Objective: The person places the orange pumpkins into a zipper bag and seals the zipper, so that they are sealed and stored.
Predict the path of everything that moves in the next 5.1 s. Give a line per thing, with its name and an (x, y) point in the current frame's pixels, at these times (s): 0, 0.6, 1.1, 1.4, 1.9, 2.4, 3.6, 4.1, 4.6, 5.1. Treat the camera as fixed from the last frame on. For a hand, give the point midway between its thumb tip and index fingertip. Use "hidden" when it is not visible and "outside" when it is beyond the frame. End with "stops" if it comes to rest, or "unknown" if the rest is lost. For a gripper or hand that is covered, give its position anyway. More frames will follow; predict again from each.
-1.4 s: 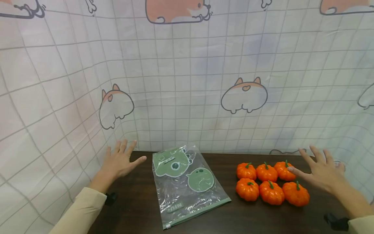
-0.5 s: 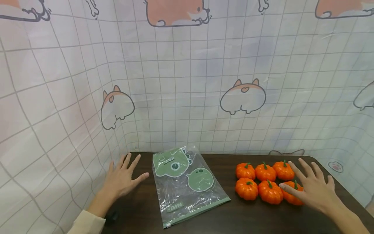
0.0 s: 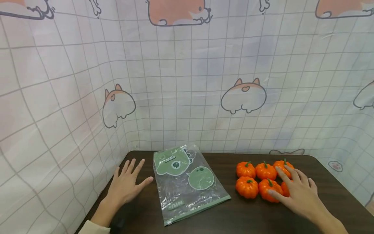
clear zipper bag with green cartoon print: (188, 183) (188, 183) (188, 183) (187, 182) (188, 182) (189, 178) (189, 176) (189, 174) (190, 173) (191, 171)
small orange pumpkin: (247, 188) (247, 188) (247, 188) (246, 187) (243, 187) (239, 187) (237, 182) (238, 180) (238, 177) (236, 174)
left hand: (149, 165) (164, 173) (177, 196) (179, 207) (181, 211) (182, 207) (179, 200) (181, 195) (184, 189) (188, 186)
right hand: (268, 175) (249, 174) (241, 176) (238, 177) (236, 180) (234, 183) (232, 178) (234, 175) (234, 172) (232, 169)

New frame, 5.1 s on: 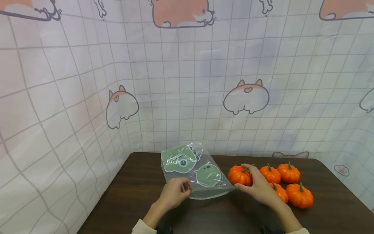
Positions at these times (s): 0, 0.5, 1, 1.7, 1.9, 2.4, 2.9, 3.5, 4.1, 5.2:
small orange pumpkin: (240, 176) (236, 179) (228, 186) (223, 191) (222, 193) (220, 193) (218, 195) (217, 194) (217, 191) (208, 189)
right hand: (235, 171) (232, 174) (225, 181) (221, 186) (220, 188) (218, 189) (217, 191) (218, 191) (220, 190) (213, 194)

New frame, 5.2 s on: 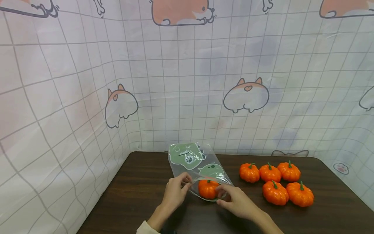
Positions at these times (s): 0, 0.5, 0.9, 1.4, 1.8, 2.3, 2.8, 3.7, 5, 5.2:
small orange pumpkin: (275, 194) (275, 194) (275, 194) (275, 194) (275, 194) (275, 194) (273, 192) (265, 194) stops
right hand: (214, 193) (212, 194) (225, 183) (247, 168) (256, 168) (267, 174) (266, 181) (259, 189) stops

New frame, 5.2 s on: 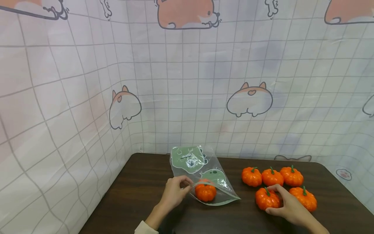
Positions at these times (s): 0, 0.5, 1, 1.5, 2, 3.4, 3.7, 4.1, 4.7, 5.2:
small orange pumpkin: (268, 200) (262, 189) (252, 178) (246, 180) (237, 183) (218, 202) (217, 202) (216, 201) (219, 198) (222, 196)
right hand: (261, 196) (257, 184) (249, 174) (243, 175) (235, 180) (216, 196) (214, 197) (213, 196) (216, 193) (219, 192)

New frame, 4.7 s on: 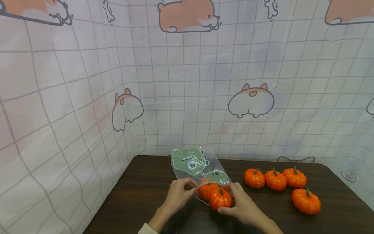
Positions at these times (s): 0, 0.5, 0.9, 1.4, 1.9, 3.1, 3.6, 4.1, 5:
small orange pumpkin: (207, 189) (207, 189) (207, 189) (204, 185) (203, 183) (200, 181) (197, 179) stops
small orange pumpkin: (221, 200) (224, 197) (222, 196) (218, 195) (219, 195) (219, 188) (217, 184) stops
right hand: (218, 195) (221, 193) (219, 193) (216, 192) (218, 194) (218, 193) (217, 194) (222, 190) (249, 172)

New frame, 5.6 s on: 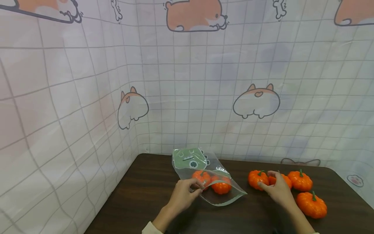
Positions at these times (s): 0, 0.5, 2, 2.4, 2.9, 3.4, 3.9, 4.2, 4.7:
small orange pumpkin: (258, 179) (258, 180) (257, 181) (258, 180) (256, 178) (253, 177) (249, 179) (245, 181) (236, 185)
right hand: (259, 174) (257, 174) (254, 176) (253, 175) (253, 174) (250, 172) (246, 173) (243, 176) (234, 180)

